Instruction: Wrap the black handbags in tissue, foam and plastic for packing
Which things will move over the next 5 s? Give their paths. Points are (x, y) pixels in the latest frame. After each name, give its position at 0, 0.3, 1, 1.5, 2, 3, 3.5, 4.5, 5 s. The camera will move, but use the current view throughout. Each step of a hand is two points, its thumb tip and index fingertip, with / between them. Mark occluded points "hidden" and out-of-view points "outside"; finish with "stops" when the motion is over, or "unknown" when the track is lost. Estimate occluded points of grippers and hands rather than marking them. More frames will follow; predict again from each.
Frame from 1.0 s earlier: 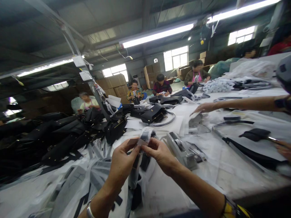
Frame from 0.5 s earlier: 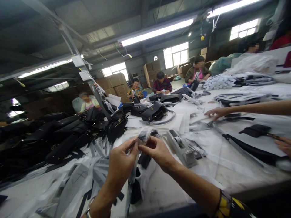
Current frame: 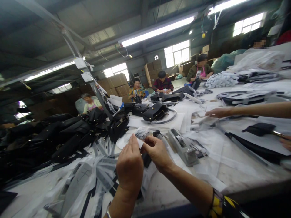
wrapped black handbag: (145, 163) (147, 163) (144, 165) (145, 164) (144, 163) (141, 172) (141, 170) (142, 177) (142, 176)
piece of clear tape: hidden hidden hidden (190, 150) (194, 162) (141, 151) hidden hidden hidden
small white wrapping strip: (140, 143) (140, 142) (136, 144) (135, 143) (136, 143) (139, 147) (133, 145) (138, 148) (144, 143)
left hand: (135, 147)/(134, 135) (136, 148)/(134, 135) (141, 147)/(138, 143) (141, 146)/(138, 141) (141, 146)/(138, 142) (143, 153)/(142, 147) (137, 150)/(138, 144) (141, 154)/(139, 141) (136, 161)/(129, 141)
right hand: (139, 141)/(143, 148) (142, 143)/(141, 146) (180, 140)/(182, 142) (194, 148)/(191, 152) (194, 159)/(195, 162) (141, 150)/(149, 157) (151, 145)/(150, 143) (140, 150)/(150, 133) (141, 145)/(153, 126)

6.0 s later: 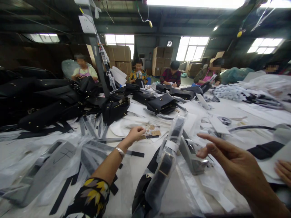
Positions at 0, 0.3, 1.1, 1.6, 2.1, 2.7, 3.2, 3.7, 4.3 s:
wrapped black handbag: (158, 176) (158, 176) (158, 176) (158, 176) (159, 182) (172, 204) (172, 204) (172, 204) (171, 214)
brown hang tag with string: (148, 131) (149, 121) (228, 163) (223, 212) (187, 199) hidden hidden (144, 212) outside
left hand: (147, 130)/(146, 130) (154, 102)/(150, 105) (272, 90)/(237, 71) (160, 161)/(155, 153) (168, 194)/(161, 189) (151, 193)/(151, 169) unknown
right hand: (204, 145)/(198, 135) (180, 123)/(173, 115) (221, 169)/(187, 128) (209, 190)/(196, 189) (173, 183)/(166, 186) (192, 217)/(188, 217) (157, 195)/(154, 159) (165, 200)/(154, 197) (154, 192)/(141, 193)

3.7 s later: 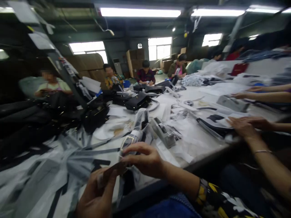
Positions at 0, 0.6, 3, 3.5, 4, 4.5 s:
wrapped black handbag: (133, 154) (132, 166) hidden hidden hidden hidden
black handbag with gold clasp: (138, 102) (138, 102) (137, 96) (118, 129) (119, 165) (133, 166)
brown hang tag with string: (114, 171) (141, 186) hidden hidden hidden hidden
right hand: (129, 161)/(121, 161) (122, 160)/(113, 163) (135, 78)/(134, 78) (102, 61)/(104, 57) (103, 105)/(104, 102) (145, 158)/(138, 149)

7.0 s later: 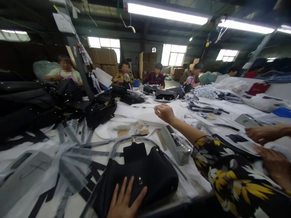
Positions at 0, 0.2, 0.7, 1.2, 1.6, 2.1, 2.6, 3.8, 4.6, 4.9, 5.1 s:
black handbag with gold clasp: hidden (138, 180) (135, 179) (134, 184) (140, 180) (138, 180) (138, 177) (137, 157) (138, 165) (140, 171) (140, 175)
white tissue sheet: (152, 113) (141, 132) (130, 181) (134, 180) (139, 174) (138, 176) (138, 173) (132, 138) (137, 148) (138, 152) (141, 165)
right hand: (155, 111)/(155, 111) (144, 153)/(140, 151) (147, 211)/(135, 185) (151, 207)/(138, 186) (152, 196)/(140, 174) (151, 186)/(142, 180) (151, 187)/(141, 172) (147, 155)/(145, 153) (149, 157)/(140, 151) (146, 156)/(140, 151) (142, 149)/(139, 144)

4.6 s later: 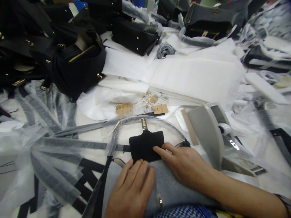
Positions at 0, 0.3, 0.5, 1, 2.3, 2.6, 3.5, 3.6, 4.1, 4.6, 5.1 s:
black handbag with gold clasp: (155, 180) (157, 188) (159, 199) (159, 215) (154, 204) (154, 201) (158, 190) (158, 189) outside outside outside
white tissue sheet: (159, 188) (162, 193) (164, 200) (164, 206) outside (154, 215) (162, 195) (163, 194) outside outside outside
flat white foam pad: hidden hidden hidden hidden hidden hidden (120, 84) (115, 80) (133, 209) (147, 213) outside
left hand: (145, 183)/(150, 169) outside/(159, 184) (158, 214)/(162, 186) (160, 216)/(160, 189) outside outside unknown
right hand: (169, 158)/(154, 147) (166, 157)/(155, 147) (160, 152)/(155, 141) (163, 193)/(153, 171) (155, 195)/(156, 191) (155, 198)/(157, 189) (137, 92)/(134, 85) (145, 87)/(136, 77) (173, 209)/(154, 194) outside outside

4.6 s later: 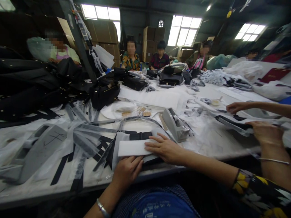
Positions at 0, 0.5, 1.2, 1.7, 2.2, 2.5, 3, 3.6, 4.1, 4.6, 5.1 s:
black handbag with gold clasp: (138, 151) (143, 152) (142, 151) (143, 150) (143, 148) (142, 152) (141, 151) (139, 151) (140, 153) (137, 147) (133, 143)
white tissue sheet: (136, 154) (142, 155) (127, 142) (128, 141) (129, 140) (128, 143) (124, 145) (126, 142) (126, 144) (119, 149) (116, 147)
flat white foam pad: (136, 148) (139, 148) (141, 149) (141, 148) (141, 147) (145, 145) (143, 145) (143, 149) (142, 148) (133, 147) (129, 143)
white foam roll: hidden hidden hidden (195, 103) (213, 95) (166, 175) hidden hidden hidden (156, 144) (150, 135)
left hand: (142, 162)/(144, 157) (145, 163)/(146, 154) (137, 159)/(148, 150) unknown
right hand: (157, 154)/(146, 149) (158, 157)/(145, 153) (190, 119)/(186, 117) (188, 110)/(190, 107) (245, 99)/(237, 98) (204, 153)/(195, 149) (179, 159)/(172, 154) (165, 160)/(157, 156) (172, 174)/(168, 170) (163, 172)/(160, 168) (175, 149)/(173, 145)

